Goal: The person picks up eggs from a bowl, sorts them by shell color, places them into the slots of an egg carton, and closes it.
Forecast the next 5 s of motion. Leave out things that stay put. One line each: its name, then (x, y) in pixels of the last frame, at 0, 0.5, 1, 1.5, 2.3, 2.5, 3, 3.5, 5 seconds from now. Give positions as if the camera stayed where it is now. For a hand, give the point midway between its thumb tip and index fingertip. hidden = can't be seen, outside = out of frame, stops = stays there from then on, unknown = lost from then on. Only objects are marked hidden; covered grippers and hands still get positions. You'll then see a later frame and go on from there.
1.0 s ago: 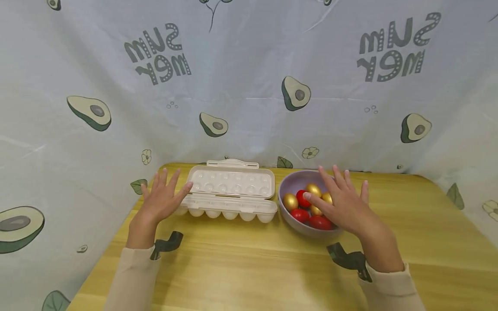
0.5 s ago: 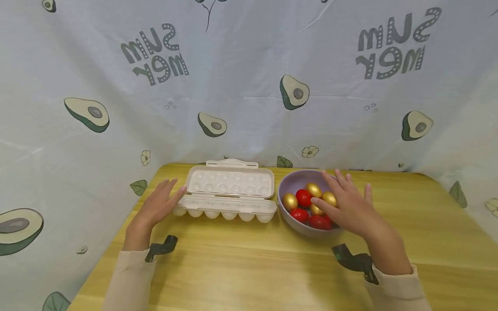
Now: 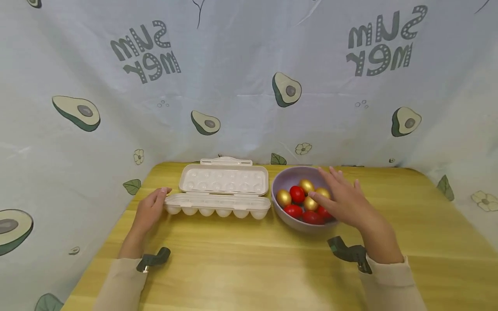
left hand: (175, 190) (177, 195) (176, 197) (178, 200) (179, 205) (180, 206) stops
right hand: (324, 182) (320, 186) (320, 183) (316, 188) (308, 196) (308, 199) (304, 202) (300, 207) (300, 214)

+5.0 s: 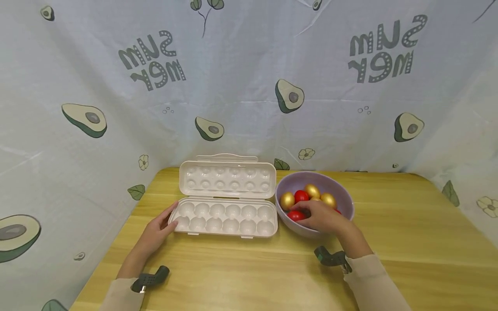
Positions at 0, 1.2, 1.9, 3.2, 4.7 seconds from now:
red egg: (296, 215) (295, 200) (284, 190) (266, 199) (265, 211)
right hand: (304, 219) (303, 202) (290, 190) (273, 199) (271, 214)

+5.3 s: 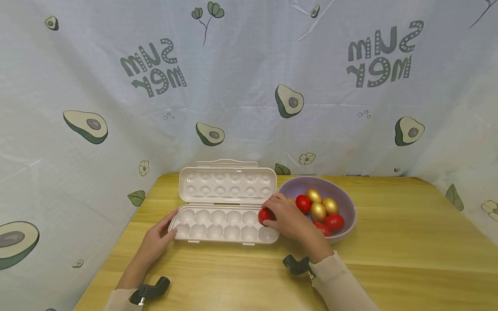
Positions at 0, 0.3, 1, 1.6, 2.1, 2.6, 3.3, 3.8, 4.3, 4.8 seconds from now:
right hand: (271, 218) (271, 218) (273, 209) (293, 199) (302, 197) (305, 198) (308, 205) (308, 202) stops

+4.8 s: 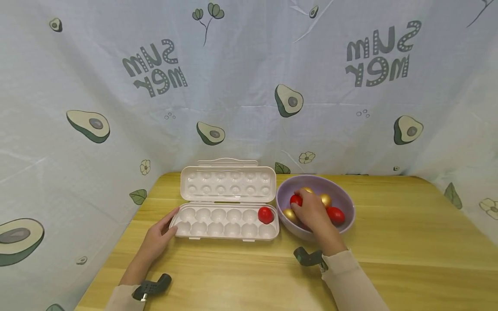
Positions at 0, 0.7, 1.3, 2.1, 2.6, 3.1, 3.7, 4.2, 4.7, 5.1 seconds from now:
red egg: (296, 200) (296, 197) (295, 193) (294, 190) (296, 187) (294, 184) (288, 185) (278, 188) (266, 196) (260, 198)
right hand: (305, 199) (304, 195) (304, 191) (303, 189) (303, 186) (302, 184) (296, 183) (285, 187) (274, 194) (268, 199)

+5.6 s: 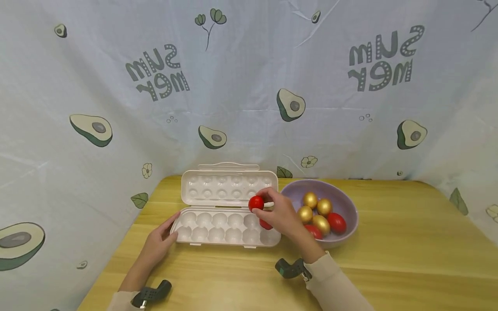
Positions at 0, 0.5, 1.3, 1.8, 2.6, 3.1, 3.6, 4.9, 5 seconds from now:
red egg: (257, 204) (255, 209) (254, 216) (252, 218) stops
right hand: (263, 205) (262, 212) (261, 218) (261, 220) (261, 219) (260, 216) (276, 205) (312, 196) (313, 197)

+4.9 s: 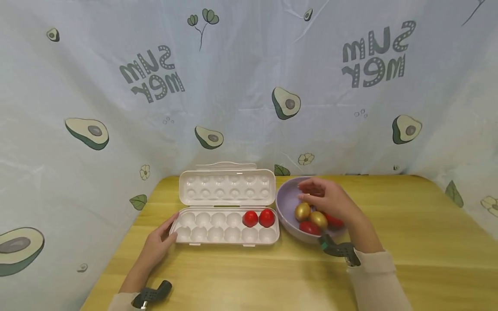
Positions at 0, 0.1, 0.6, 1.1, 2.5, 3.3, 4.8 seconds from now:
right hand: (308, 193) (309, 194) (312, 194) (312, 200) (319, 221) (309, 224) (306, 227)

